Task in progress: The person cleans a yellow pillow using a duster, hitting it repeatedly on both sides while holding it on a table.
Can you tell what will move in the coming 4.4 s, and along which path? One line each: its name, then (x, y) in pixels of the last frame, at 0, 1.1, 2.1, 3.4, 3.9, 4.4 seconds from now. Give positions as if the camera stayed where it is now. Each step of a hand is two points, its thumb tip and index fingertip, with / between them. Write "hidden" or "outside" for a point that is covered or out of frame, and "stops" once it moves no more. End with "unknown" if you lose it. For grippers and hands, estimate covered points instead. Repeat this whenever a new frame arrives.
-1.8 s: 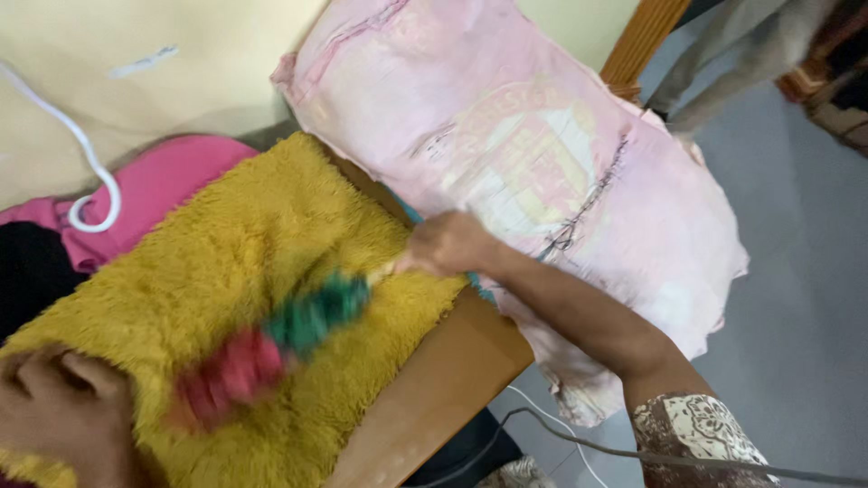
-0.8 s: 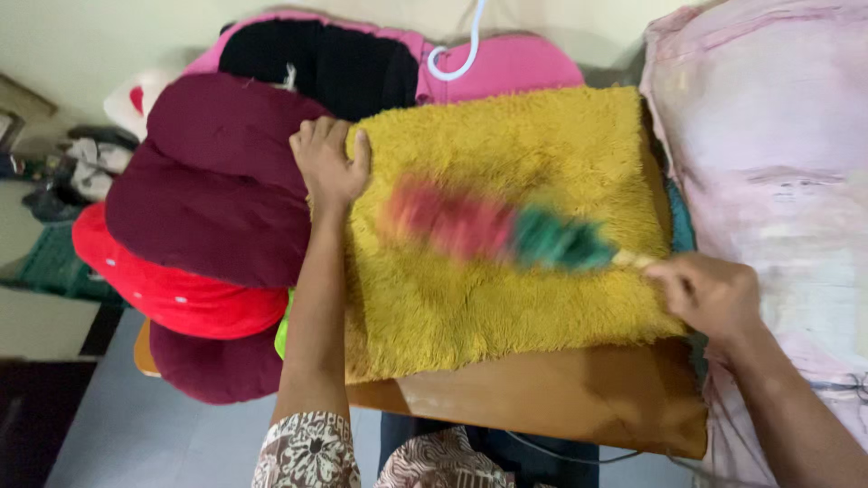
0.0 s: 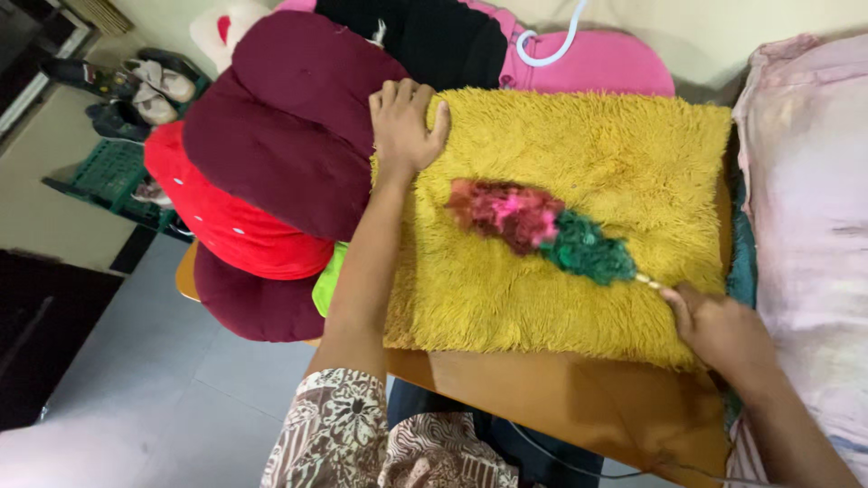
red and green duster: (563, 240) (595, 257) (584, 256) (596, 252) (578, 231) (588, 241)
left hand: (442, 109)/(431, 98) (540, 219)/(525, 223) (530, 222)/(519, 220) outside (739, 355)/(804, 329) (491, 169)/(504, 128)
right hand: (672, 302)/(685, 315) (702, 286)/(716, 301) (704, 285)/(712, 300) (737, 294)/(736, 307) (737, 288)/(739, 298) (717, 297)/(735, 317)

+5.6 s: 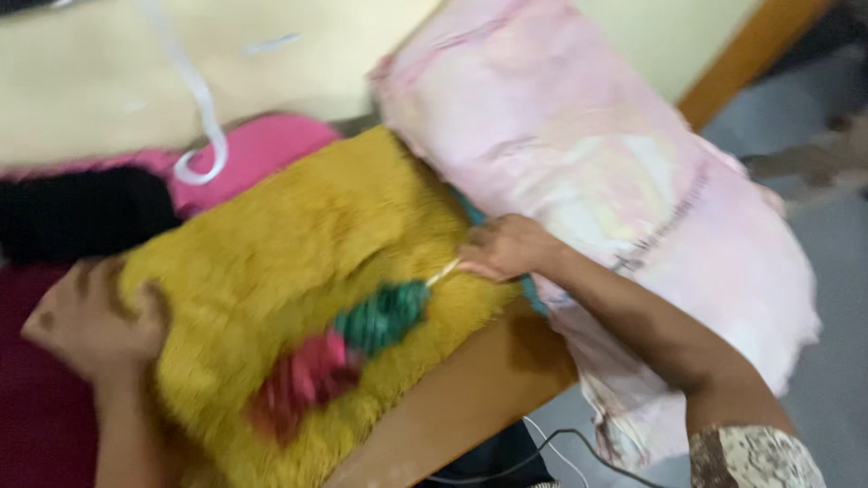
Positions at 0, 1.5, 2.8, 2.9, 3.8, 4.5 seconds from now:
red and green duster: (359, 329) (367, 291) (356, 167) (357, 254) (333, 223) (334, 309)
left hand: (143, 297)/(120, 286) (122, 305)/(89, 299) (121, 302)/(90, 295) stops
right hand: (461, 269)/(472, 257) (463, 247)/(474, 248) (470, 218)/(474, 217) (464, 229)/(464, 229) (448, 230)/(459, 227) (454, 270)/(465, 275)

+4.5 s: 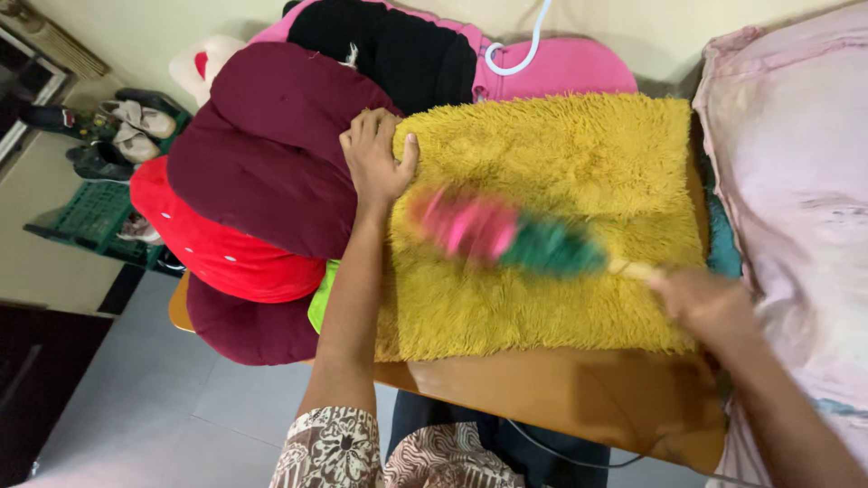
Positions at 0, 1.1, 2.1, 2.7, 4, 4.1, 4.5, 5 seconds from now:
red and green duster: (529, 241) (520, 282) (537, 241) (547, 212) (549, 198) (555, 202) (538, 201) (560, 213)
fluffy yellow pillow: (545, 228) (538, 228) (547, 227) (533, 220) (547, 225) (530, 225) (534, 234) (518, 222)
left hand: (412, 136)/(400, 120) (415, 137)/(402, 122) (417, 134)/(405, 119) (435, 126)/(408, 112) (466, 195)/(455, 161) (456, 193)/(456, 164) (462, 190)/(449, 163) (484, 194)/(469, 178)
right hand: (671, 284)/(679, 298) (660, 285)/(662, 282) (653, 285)/(671, 295) (650, 249)/(658, 253) (659, 241)/(678, 242) (671, 246)/(677, 250) (646, 236)/(654, 236) (665, 266)/(674, 264)

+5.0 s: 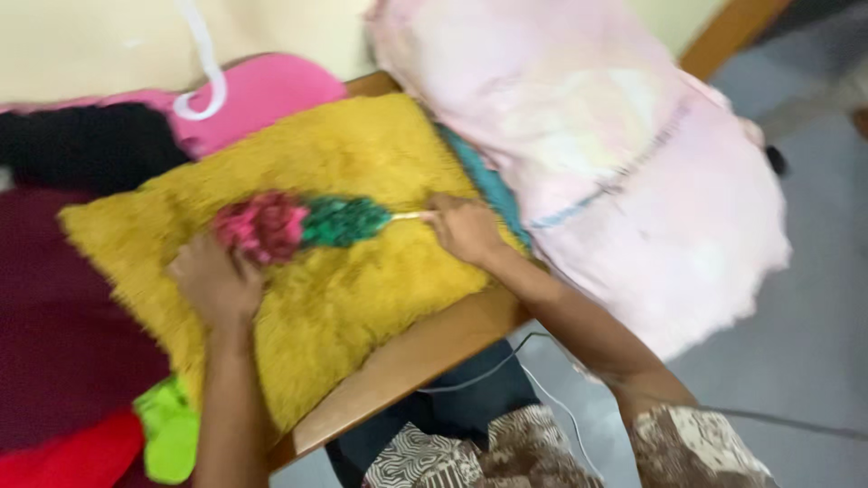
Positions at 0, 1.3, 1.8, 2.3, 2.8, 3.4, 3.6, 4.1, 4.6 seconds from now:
red and green duster: (323, 222) (400, 192) (345, 279) (359, 201) (357, 195) (346, 137) (341, 307) (310, 209) (332, 192)
fluffy yellow pillow: (298, 251) hidden (310, 241) (317, 273) (311, 267) (337, 266) (334, 263) (327, 272) (323, 276)
right hand: (424, 211)/(431, 205) (491, 250)/(488, 240) (487, 251)/(485, 238) (464, 256)/(468, 250) (456, 251)/(460, 249) (475, 187)/(466, 179) (444, 227)/(443, 224) (432, 224)/(431, 227) (427, 240)/(425, 239)

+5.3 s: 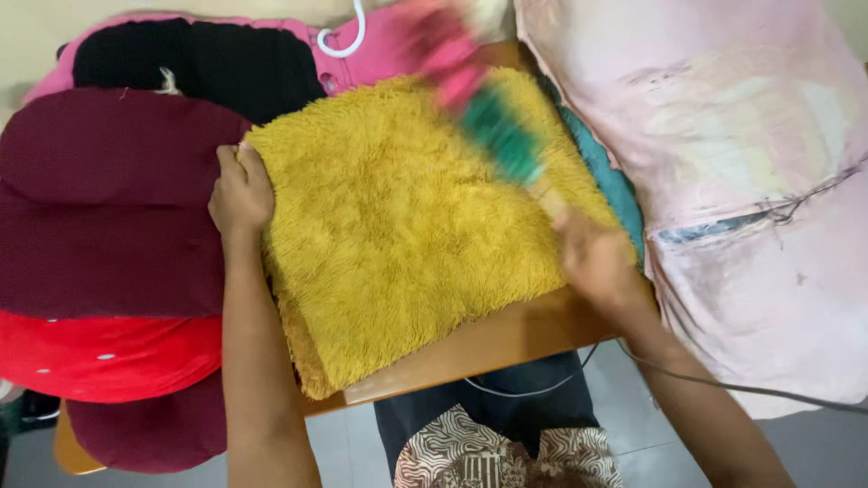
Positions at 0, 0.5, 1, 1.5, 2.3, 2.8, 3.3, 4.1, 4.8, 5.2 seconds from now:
red and green duster: (484, 115) (466, 130) (424, 208) (427, 173) (482, 156) (514, 145) (494, 124) (533, 163) (492, 101) (431, 169)
fluffy yellow pillow: (420, 224) (423, 222) (441, 223) (439, 222) (434, 227) (417, 243) (425, 222) (435, 222) stops
left hand: (252, 146)/(251, 153) (251, 148)/(252, 157) (255, 141)/(247, 153) (259, 158)/(243, 159) (321, 264)/(265, 221) (321, 249)/(270, 204) (279, 207)/(238, 168) (261, 184)/(256, 164) (262, 183)/(256, 163) (253, 183)/(246, 162)
right hand: (577, 223)/(573, 215) (553, 219)/(548, 208) (541, 227)/(531, 219) (542, 199)/(539, 190) (631, 244)/(630, 236) (600, 244)/(594, 241) (566, 238)/(570, 237) (610, 247)/(612, 251) (619, 153)/(631, 159) (552, 203)/(568, 209)

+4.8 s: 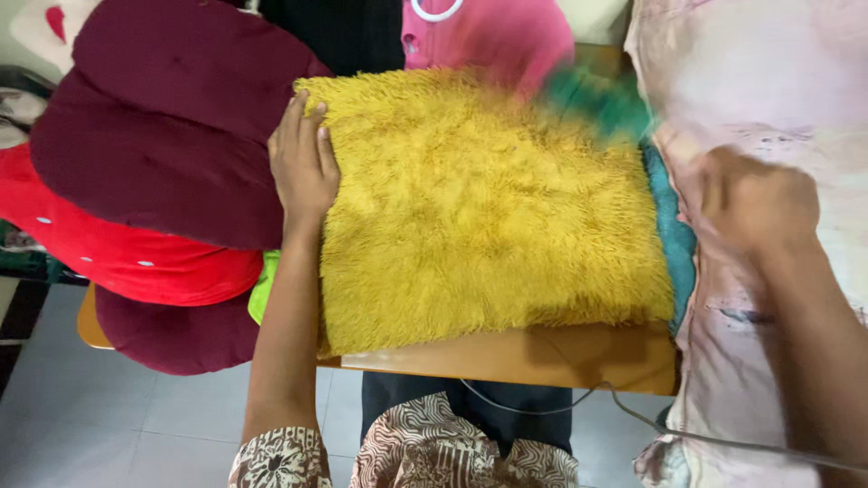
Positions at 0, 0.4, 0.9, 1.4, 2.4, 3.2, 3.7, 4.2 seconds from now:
red and green duster: (576, 95) (493, 152) (489, 175) (472, 234) (509, 123) (474, 232) (471, 165) (457, 200)
fluffy yellow pillow: (481, 210) (483, 210) (491, 211) (469, 212) (466, 233) (449, 206) (438, 222) (418, 226)
left hand: (324, 128)/(323, 106) (316, 126)/(315, 104) (322, 133)/(312, 106) (341, 139)/(322, 112) (297, 147)/(276, 137) (324, 224)/(284, 188) (323, 232)/(290, 211) (328, 218)/(297, 199)
right hand: (699, 184)/(709, 192) (609, 218)/(623, 228) (606, 207)/(630, 222) (609, 247)/(629, 257) (608, 186)/(625, 192) (569, 183)/(586, 191) (529, 179)/(544, 183) (456, 184)/(470, 183)

